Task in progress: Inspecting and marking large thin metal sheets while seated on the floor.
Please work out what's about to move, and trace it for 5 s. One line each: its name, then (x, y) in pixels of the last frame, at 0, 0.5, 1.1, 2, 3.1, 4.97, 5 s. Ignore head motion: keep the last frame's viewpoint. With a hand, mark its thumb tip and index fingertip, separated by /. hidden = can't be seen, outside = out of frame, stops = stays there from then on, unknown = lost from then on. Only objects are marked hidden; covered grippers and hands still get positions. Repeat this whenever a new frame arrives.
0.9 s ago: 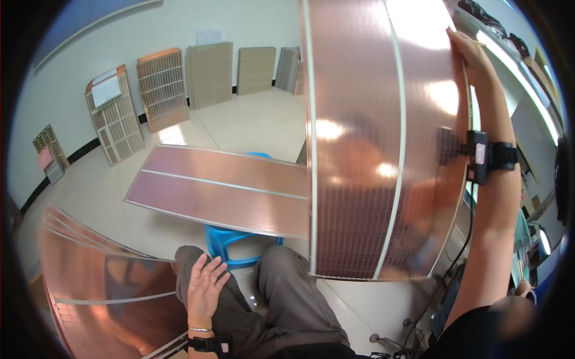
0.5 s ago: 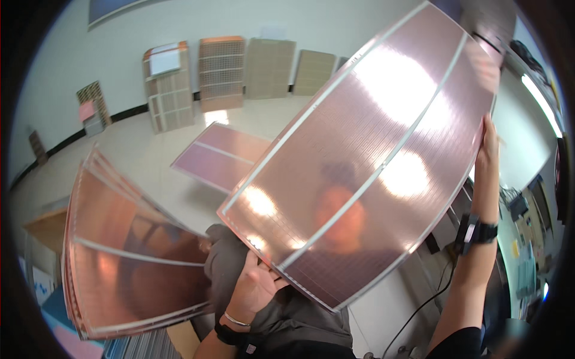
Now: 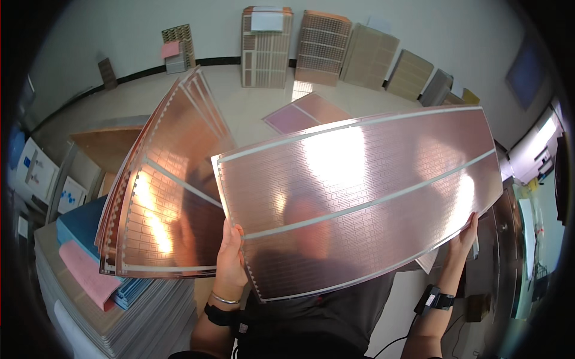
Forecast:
large thin copper sheet: (364, 205) (347, 218) (352, 227) (360, 232) (378, 193) (403, 228) (404, 228)
white marking pen: (475, 246) (459, 252) (454, 262) (454, 277) (451, 289) (457, 312) (457, 312)
left hand: (233, 228)/(237, 210) (235, 225)/(243, 211) (247, 236)/(243, 218) (240, 236)/(258, 225) (332, 249)/(335, 237) (328, 236)/(330, 224) (327, 234)/(330, 222)
right hand: (477, 211)/(470, 203) (457, 227)/(450, 219) (452, 238)/(448, 232) (458, 256)/(453, 246) (458, 264)/(456, 255) (461, 294)/(456, 286) (460, 294)/(455, 287)

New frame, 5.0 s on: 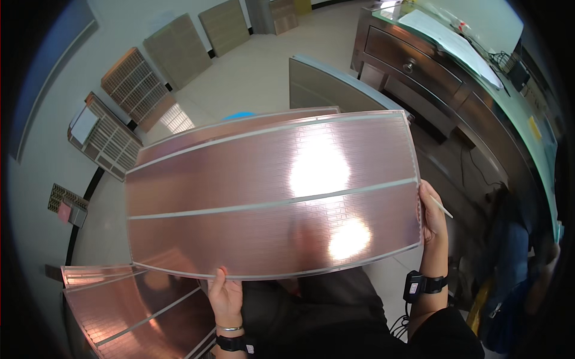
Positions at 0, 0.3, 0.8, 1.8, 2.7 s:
large thin copper sheet: (276, 202) (288, 198) (297, 198) (217, 210) (218, 215)
white marking pen: (440, 206) (440, 210) (434, 211) (318, 279) (328, 289)
left hand: (221, 271)/(214, 260) (207, 268)/(201, 259) (192, 264)/(191, 254) (196, 257)/(207, 242) (269, 297)/(270, 278)
right hand: (425, 186)/(413, 182) (423, 190)/(411, 186) (414, 192)/(403, 192) (302, 283)/(297, 285) (317, 297)/(307, 283)

